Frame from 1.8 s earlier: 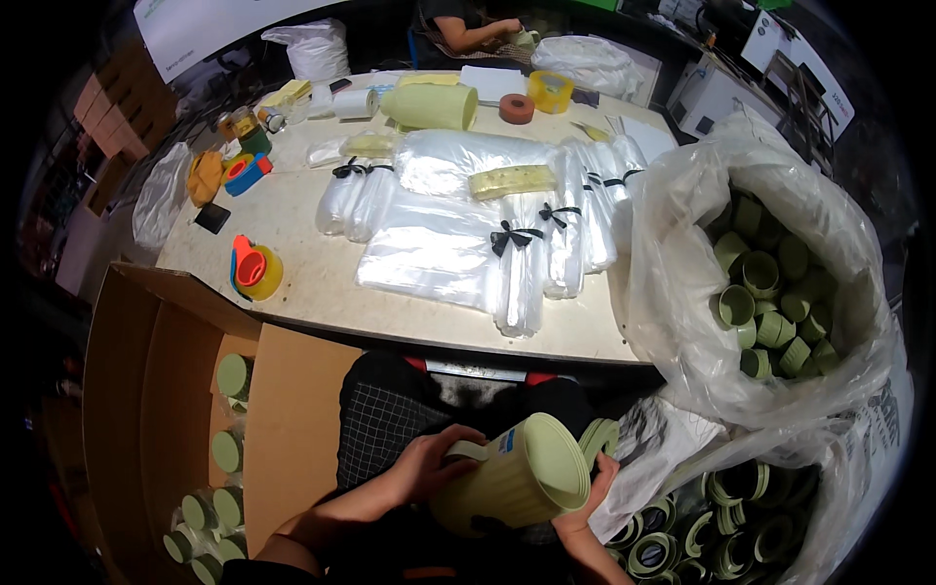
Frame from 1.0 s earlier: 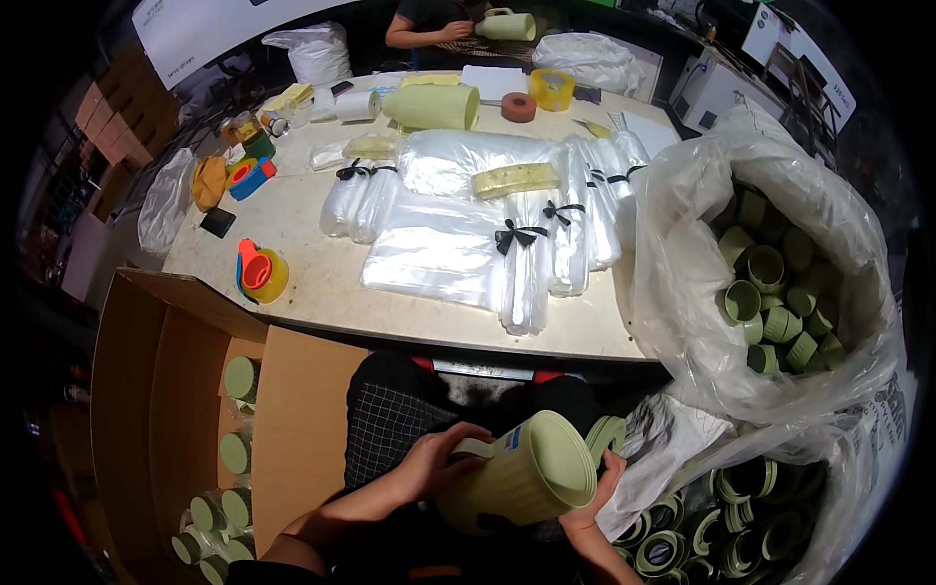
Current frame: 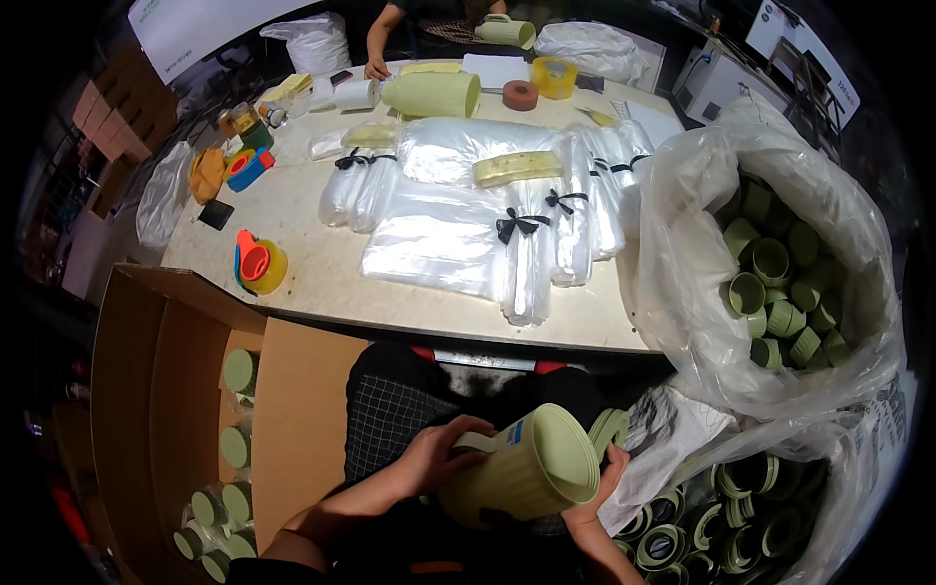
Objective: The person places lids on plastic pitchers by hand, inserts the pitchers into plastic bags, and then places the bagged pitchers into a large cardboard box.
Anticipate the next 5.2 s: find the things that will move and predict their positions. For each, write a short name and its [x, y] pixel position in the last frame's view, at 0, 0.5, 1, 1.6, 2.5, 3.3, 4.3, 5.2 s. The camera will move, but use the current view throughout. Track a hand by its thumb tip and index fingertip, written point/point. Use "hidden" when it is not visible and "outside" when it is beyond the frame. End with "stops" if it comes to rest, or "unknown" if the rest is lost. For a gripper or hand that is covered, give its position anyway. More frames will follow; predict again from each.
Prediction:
light green plastic pitcher: [519, 468] [520, 469] [521, 471] [522, 472] [501, 485] [518, 488] [500, 490] [501, 482]
green ring-shaped screw lid: [610, 429] [610, 430] [610, 429] [610, 430] [554, 446] [574, 461] [577, 481] [559, 466]
clear plastic bag: hidden hidden hidden hidden hidden hidden [428, 267] [506, 309]
left hand: [481, 457]/[490, 428] [485, 459]/[491, 431] [486, 462]/[492, 430] [488, 464]/[496, 432] [465, 476]/[480, 450] [478, 501]/[478, 465] [447, 265]/[441, 268] [528, 342]/[535, 353]
right hand: [566, 462]/[609, 441] [565, 463]/[610, 442] [566, 460]/[609, 442] [567, 461]/[611, 442] [546, 498]/[553, 457] [662, 446]/[637, 383] [525, 423]/[510, 414] [533, 361]/[542, 346]

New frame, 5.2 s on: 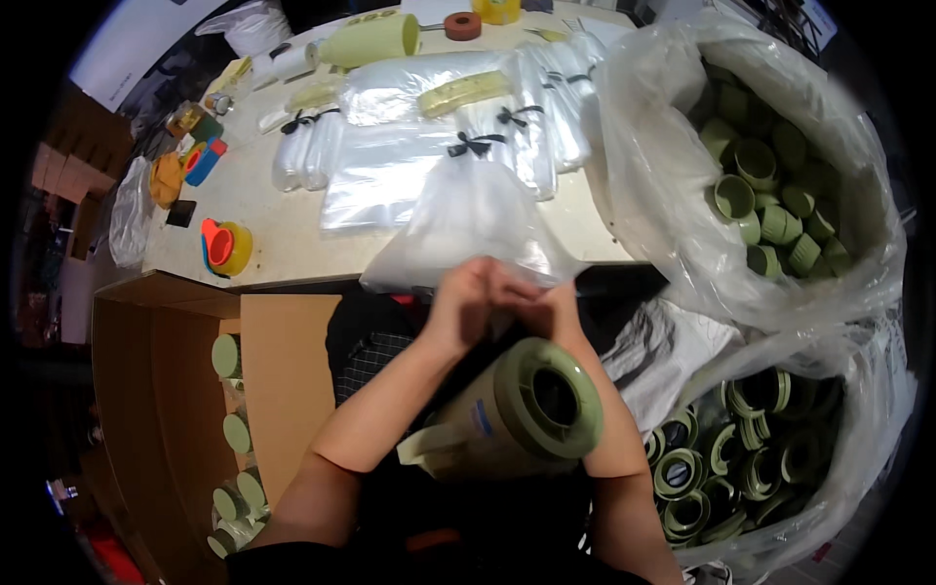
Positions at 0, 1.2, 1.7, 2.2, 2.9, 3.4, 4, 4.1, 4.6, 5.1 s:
light green plastic pitcher: [494, 421] [194, 432] [236, 462] hidden hidden hidden hidden hidden hidden hidden
clear plastic bag: [468, 234] [193, 423] [239, 458] hidden hidden hidden hidden hidden hidden hidden
light green plastic pitcher: [369, 41] [369, 41] [369, 41] [369, 41] [255, 102] [438, 280] [431, 354] [433, 338] [528, 438] [521, 424]
green cup-shaped cap: hidden hidden hidden hidden [739, 190] [666, 270] [569, 367] [571, 383] [480, 504] [477, 490]
left hand: [496, 265]/[506, 276] [212, 481]/[225, 477] [249, 482]/[239, 474] [378, 66]/[393, 40] [209, 167]/[201, 149] [329, 291]/[345, 271] [320, 429]/[341, 395] [297, 339]/[335, 315] [498, 445]/[507, 364] [459, 429]/[454, 383]
right hand: [508, 286]/[515, 269] [347, 517]/[296, 476] [391, 390]/[378, 362] [369, 425]/[364, 415] [704, 214]/[719, 186] [698, 278]/[684, 249] [597, 331]/[556, 310] [593, 394]/[589, 335] [665, 405]/[679, 392] [724, 412]/[742, 421]

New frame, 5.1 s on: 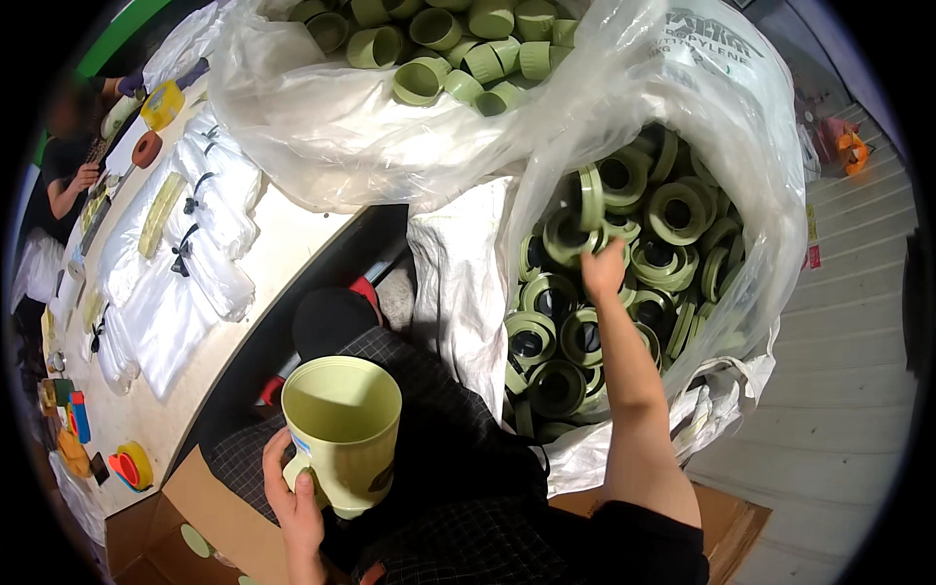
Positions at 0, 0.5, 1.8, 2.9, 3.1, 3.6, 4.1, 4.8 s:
light green plastic pitcher: [345, 431] [332, 442] [326, 431] [326, 462] [336, 464] [319, 465] [322, 447] [315, 455]
green ring-shaped screw lid: [591, 200] [536, 301] hidden [315, 429] [316, 412] [321, 419] [311, 394] [313, 395]
left hand: [303, 472]/[289, 437] [324, 468]/[295, 434] [318, 453]/[297, 420] [316, 477]/[300, 447] [328, 473]/[309, 442] [322, 479]/[296, 446] [346, 485]/[304, 452] [318, 475]/[293, 445]
right hand: [585, 247]/[613, 239] [520, 313]/[536, 291] [531, 291]/[514, 293] [365, 471]/[312, 443] [355, 453]/[309, 407] [356, 464]/[320, 419] [318, 418]/[306, 375] [324, 423]/[304, 369]

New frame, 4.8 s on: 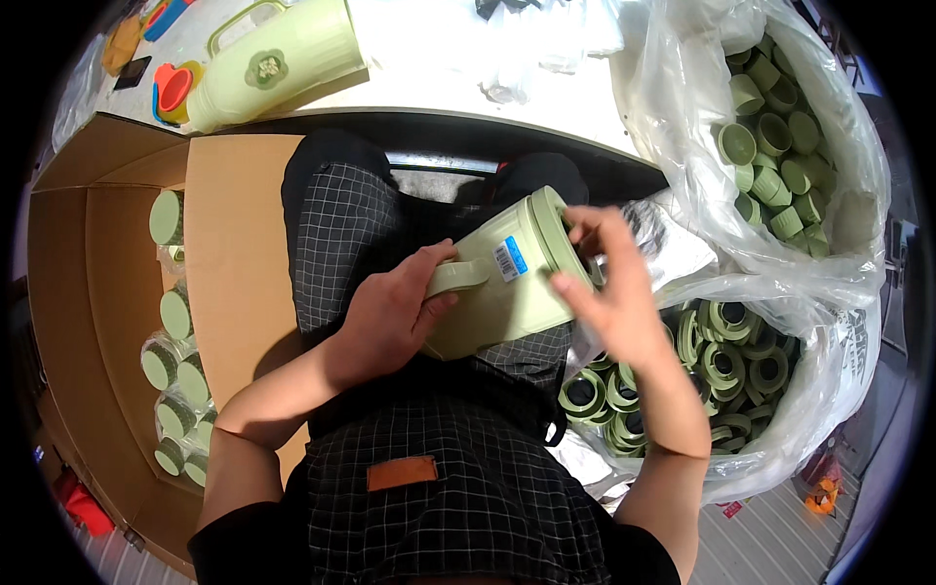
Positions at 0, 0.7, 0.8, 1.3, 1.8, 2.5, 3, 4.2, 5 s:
light green plastic pitcher: [497, 285] [502, 291] [494, 291] [495, 279] [505, 244] [484, 268] [470, 266] [181, 279] hidden
green cup-shaped cap: hidden hidden [388, 337] hidden hidden hidden hidden [164, 286] hidden
green ring-shaped screw lid: [563, 246] [580, 262] [586, 261] [578, 252] [581, 225] [548, 247] [543, 229] hidden hidden
clear plastic bag: hidden hidden hidden hidden [405, 29] [442, 37] [545, 127] [191, 272] hidden
light green plastic pitcher: [278, 61] [278, 61] [278, 61] [233, 41] [267, 50] [267, 50] [267, 50] [267, 50] [494, 281]
left hand: [447, 295]/[453, 247] [436, 319]/[450, 269] [409, 234]/[415, 187] [243, 64]/[258, 37] [430, 44]/[425, 49] [509, 83]/[516, 97] [503, 183]/[514, 157] [192, 311]/[204, 307] [409, 218]/[416, 220]
right hand: [551, 276]/[572, 220] [612, 256]/[576, 220] [618, 207]/[590, 168] [571, 212]/[543, 185] [600, 136]/[538, 137] [528, 114]/[529, 113] [630, 166]/[630, 169] [351, 171]/[363, 128] [504, 142]/[507, 128]

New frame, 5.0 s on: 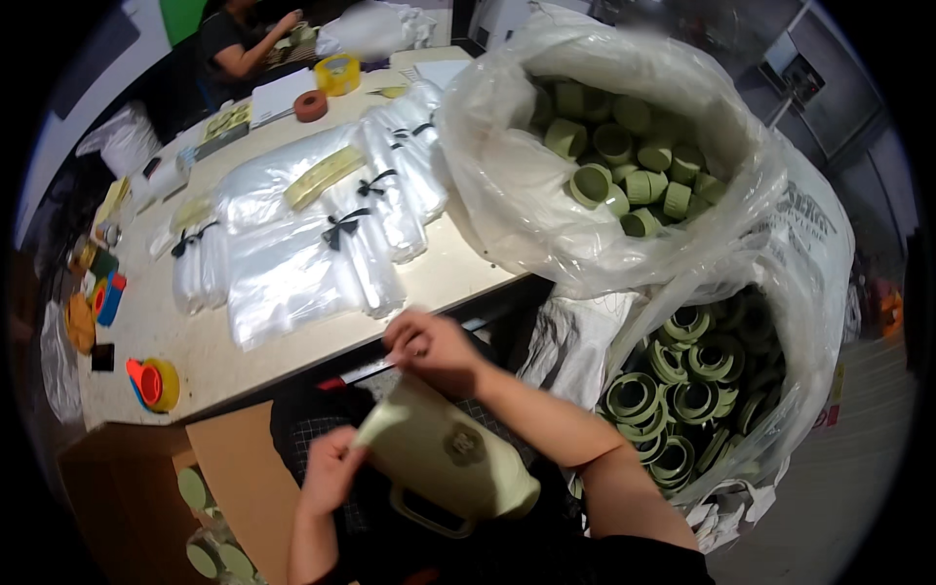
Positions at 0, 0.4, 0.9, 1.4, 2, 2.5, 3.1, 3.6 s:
light green plastic pitcher: [443, 456] [420, 431] [384, 388] [364, 394] [452, 458] [446, 449] [443, 476] [448, 471]
green cup-shaped cap: [591, 184] [593, 189] [545, 327] [503, 389] [473, 523] [423, 519] hidden hidden
green ring-shaped screw lid: hidden hidden hidden hidden hidden [637, 371] [473, 436] [472, 433]
left hand: [359, 444]/[365, 442] [326, 421]/[340, 421] [297, 412]/[313, 402] [264, 443]/[274, 429] [431, 479]/[413, 419] [392, 471]/[389, 440] [416, 486]/[402, 455] [441, 506]/[406, 461]
right hand: [391, 359]/[390, 344] [598, 186]/[599, 185] [554, 310]/[509, 303] [537, 367]/[510, 335] [604, 376]/[614, 363] [636, 373]/[639, 358] [489, 480]/[470, 436] [474, 454]/[461, 408]

